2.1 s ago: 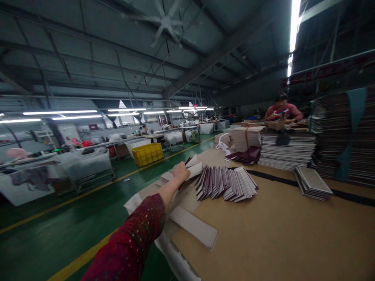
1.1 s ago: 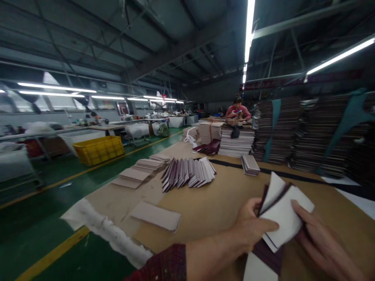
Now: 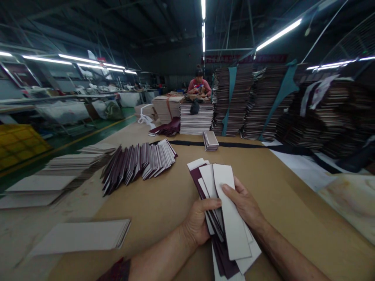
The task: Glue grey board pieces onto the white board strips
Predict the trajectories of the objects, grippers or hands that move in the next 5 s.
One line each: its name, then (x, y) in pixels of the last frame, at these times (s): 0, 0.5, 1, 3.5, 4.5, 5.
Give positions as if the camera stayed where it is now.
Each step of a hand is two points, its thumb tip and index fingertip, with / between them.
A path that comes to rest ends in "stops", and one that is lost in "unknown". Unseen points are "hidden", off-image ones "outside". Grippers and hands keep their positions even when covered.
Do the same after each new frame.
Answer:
bunch of white and maroon board strips: (226, 219) (219, 221) (211, 199) (224, 221) (225, 224) (225, 225)
white board strip: (232, 211) (225, 208) (214, 192) (230, 214) outside outside
left hand: (220, 203)/(228, 198) (220, 200)/(223, 192) (211, 188)/(209, 176) (226, 204)/(229, 197) unknown
right hand: (223, 185)/(221, 177) (268, 180)/(264, 176) outside (289, 217)/(290, 225) (368, 269)/outside outside

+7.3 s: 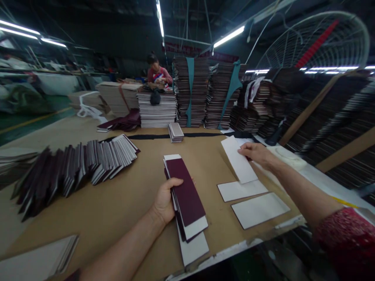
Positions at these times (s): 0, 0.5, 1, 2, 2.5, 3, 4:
white board strip: (239, 159) (232, 170) (224, 175) stops
white board strip: (186, 191) (190, 189) (193, 193) (192, 185) (191, 185) (204, 177) (215, 161)
left hand: (185, 181)/(192, 179) (189, 183)/(188, 177) (194, 186)/(193, 179) (195, 186)/(198, 182) (193, 183)/(196, 182) (188, 179)/(195, 178) (184, 173)/(192, 175)
right hand: (235, 147)/(241, 152) (223, 165)/(225, 165) (200, 170)/(204, 175) (190, 155)/(190, 154) (184, 155)/(187, 154) (199, 156)/(195, 153) (207, 159)/(206, 157)

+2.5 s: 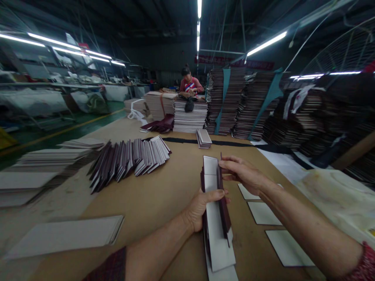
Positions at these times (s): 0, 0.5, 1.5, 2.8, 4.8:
bunch of white and maroon board strips: (217, 212) (216, 214) (213, 212) (218, 214) (207, 200)
white board strip: (224, 195) (237, 190) (244, 173) (249, 177) (249, 177)
narrow white board strip: hidden (221, 199) (216, 193) (236, 160) (243, 167)
white board strip: hidden hidden hidden (225, 218) (232, 155)
left hand: (225, 193)/(226, 193) (219, 188)/(224, 188) (213, 180)/(220, 184) (212, 184)/(217, 186) (205, 178)/(212, 181)
right hand: (218, 162)/(218, 161) (232, 166)/(227, 162) (236, 170)/(234, 167) (239, 167)/(241, 164) (236, 155)/(238, 150)

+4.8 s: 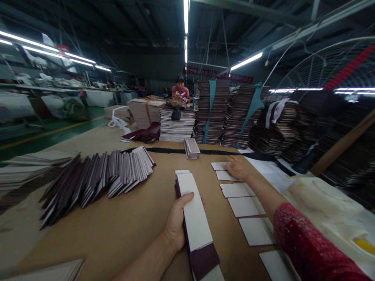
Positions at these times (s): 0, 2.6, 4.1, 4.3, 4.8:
bunch of white and maroon board strips: (196, 222) hidden outside outside outside
white board strip: (221, 165) (230, 176) stops
white board strip: hidden hidden (188, 260) outside outside
white board strip: hidden hidden outside outside (199, 205)
right hand: (226, 165)/(227, 160) outside/(175, 280) (177, 238)/(176, 243) (166, 258)/(166, 263) (188, 185)/(187, 185)

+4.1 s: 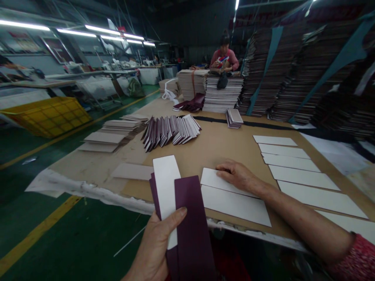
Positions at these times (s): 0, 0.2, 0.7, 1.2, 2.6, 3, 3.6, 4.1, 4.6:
bunch of white and maroon board strips: (183, 222) (189, 218) (189, 212) (185, 211) (189, 208) (192, 205) (186, 201) (188, 199) (193, 203)
white board strip: (193, 226) (201, 224) (241, 152) (229, 163) (228, 168) stops
white board strip: (167, 195) (173, 192) (190, 202) (185, 202) (226, 149) (224, 152) stops
white board strip: hidden hidden hidden hidden (192, 206) (195, 204) (228, 130) (227, 142) (223, 143)
left hand: (192, 211)/(182, 197) (199, 206)/(191, 194) (194, 200)/(200, 201) (190, 202)/(196, 202) (193, 199)/(189, 195) (197, 192)/(189, 182) (191, 192)/(196, 195) (191, 190)/(194, 189) (192, 187)/(196, 188)
right hand: (219, 173)/(217, 177) (215, 174)/(213, 180) (233, 137)/(231, 139) (213, 164)/(215, 168) (217, 144)/(221, 147) (203, 164)/(206, 175) (224, 131)/(226, 131) (215, 148)/(217, 145) (201, 156)/(207, 167)

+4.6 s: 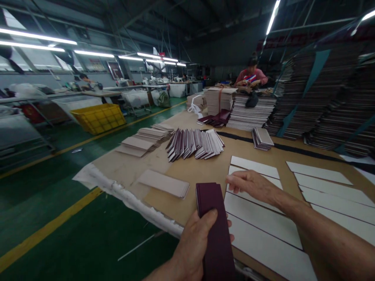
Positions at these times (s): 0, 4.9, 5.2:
left hand: (215, 211)/(219, 212) (347, 278)/(365, 279) (353, 270)/(362, 273)

